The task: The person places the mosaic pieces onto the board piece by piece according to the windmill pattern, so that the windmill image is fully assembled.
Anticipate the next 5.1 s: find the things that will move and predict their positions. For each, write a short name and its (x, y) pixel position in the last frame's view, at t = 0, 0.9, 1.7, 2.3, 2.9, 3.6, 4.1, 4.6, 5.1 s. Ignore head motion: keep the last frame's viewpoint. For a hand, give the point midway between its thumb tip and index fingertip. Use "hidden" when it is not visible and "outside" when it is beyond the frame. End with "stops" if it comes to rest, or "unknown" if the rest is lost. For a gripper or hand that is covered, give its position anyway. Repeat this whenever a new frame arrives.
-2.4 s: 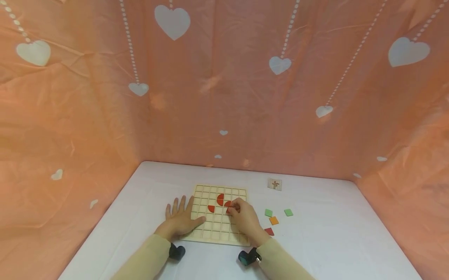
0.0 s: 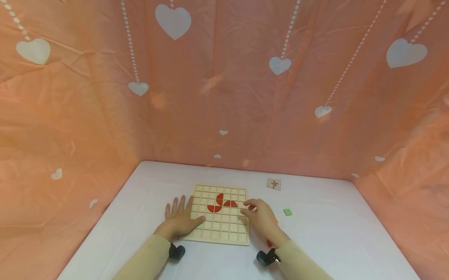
red quarter-circle piece: hidden (268, 230) (265, 230) (260, 230) (245, 212) (227, 209) stops
right hand: (240, 208) (265, 229) (262, 230) (254, 230) (243, 213) (223, 209) (222, 210) (223, 212) (224, 214)

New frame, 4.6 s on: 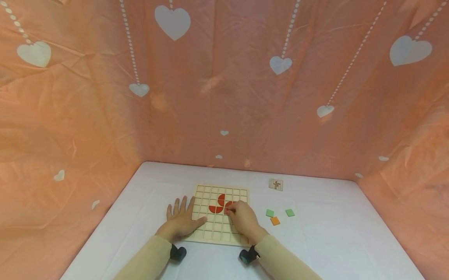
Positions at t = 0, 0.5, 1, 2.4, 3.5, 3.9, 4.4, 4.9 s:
red quarter-circle piece: (272, 245) (272, 245) (272, 245) (269, 241) (262, 231) (232, 219) (226, 218) (227, 218)
right hand: (224, 213) (226, 215) (253, 216) (267, 243) (259, 231) (231, 218) (222, 217) (228, 215)

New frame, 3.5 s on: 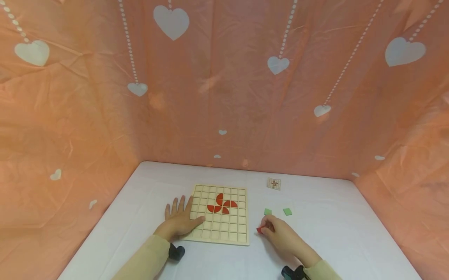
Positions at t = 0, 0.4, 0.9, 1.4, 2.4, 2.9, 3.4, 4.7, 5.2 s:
red quarter-circle piece: (260, 230) (230, 218) (224, 218) stops
right hand: (257, 230) (229, 217) (220, 216) (226, 214) (223, 215) (225, 211) (284, 204) (286, 209) (285, 210)

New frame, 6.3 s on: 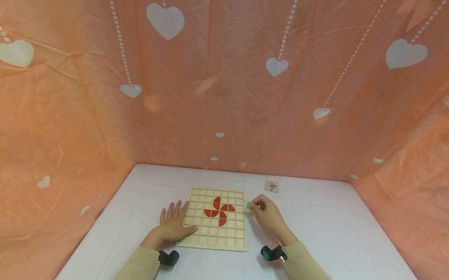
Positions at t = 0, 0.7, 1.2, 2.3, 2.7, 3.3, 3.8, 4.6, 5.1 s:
green square piece: (249, 205) (216, 218) (214, 220) stops
right hand: (248, 206) (215, 217) (212, 219) (213, 221) (214, 221) (222, 218) (264, 216) (267, 221) (268, 224)

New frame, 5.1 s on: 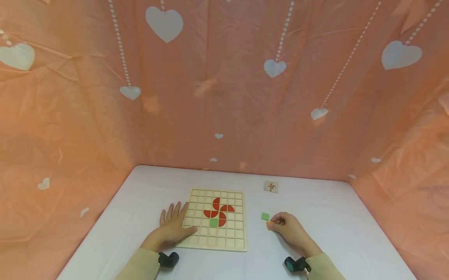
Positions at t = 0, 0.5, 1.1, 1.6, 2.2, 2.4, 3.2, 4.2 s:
orange square piece: (269, 224) (268, 226) (248, 220) (228, 223) (213, 228) (212, 230) stops
right hand: (267, 224) (267, 224) (247, 218) (227, 221) (212, 226) (211, 228) (210, 233) (261, 210)

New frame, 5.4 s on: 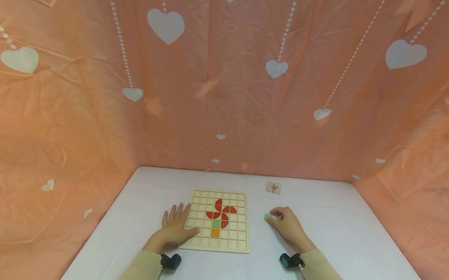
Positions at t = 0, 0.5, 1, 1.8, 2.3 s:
green square piece: (268, 216) (267, 218) (239, 222) (213, 241) (213, 243)
right hand: (266, 217) (265, 218) (238, 221) (211, 242) (211, 244)

